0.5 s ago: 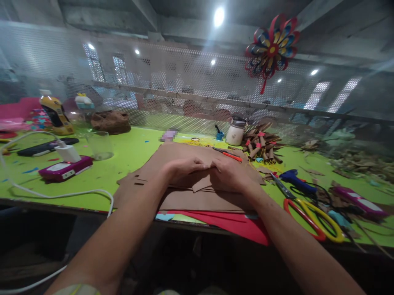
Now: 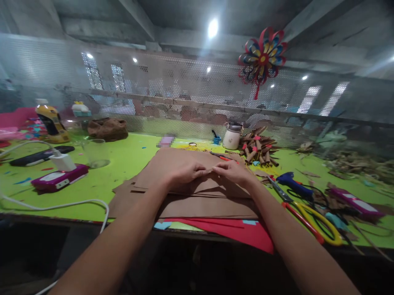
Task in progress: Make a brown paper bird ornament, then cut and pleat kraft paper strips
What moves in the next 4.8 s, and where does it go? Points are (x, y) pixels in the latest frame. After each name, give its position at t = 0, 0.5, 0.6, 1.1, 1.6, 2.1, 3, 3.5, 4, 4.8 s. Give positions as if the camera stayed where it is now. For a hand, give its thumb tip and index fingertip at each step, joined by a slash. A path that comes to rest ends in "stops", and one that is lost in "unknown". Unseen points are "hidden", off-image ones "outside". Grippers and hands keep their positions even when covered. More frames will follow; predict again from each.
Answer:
small brown kraft paper strip: (208, 175) (210, 170) (210, 169) (210, 168) (210, 172) (210, 174) (211, 171) (211, 174) (213, 183) (203, 182)
left hand: (210, 173)/(208, 180) (209, 173)/(210, 175) (209, 173)/(209, 175) (208, 171)/(207, 176) (206, 174)/(203, 180) (210, 174)/(209, 178) (206, 171)/(201, 177) (209, 172)/(215, 174) unknown
right hand: (213, 170)/(212, 174) (215, 170)/(214, 169) (215, 170)/(214, 169) (217, 168)/(217, 170) (216, 172)/(216, 174) (214, 175)/(211, 176) (219, 168)/(221, 173) (218, 174)/(209, 167) (214, 174)/(208, 175) (209, 184)/(208, 187)

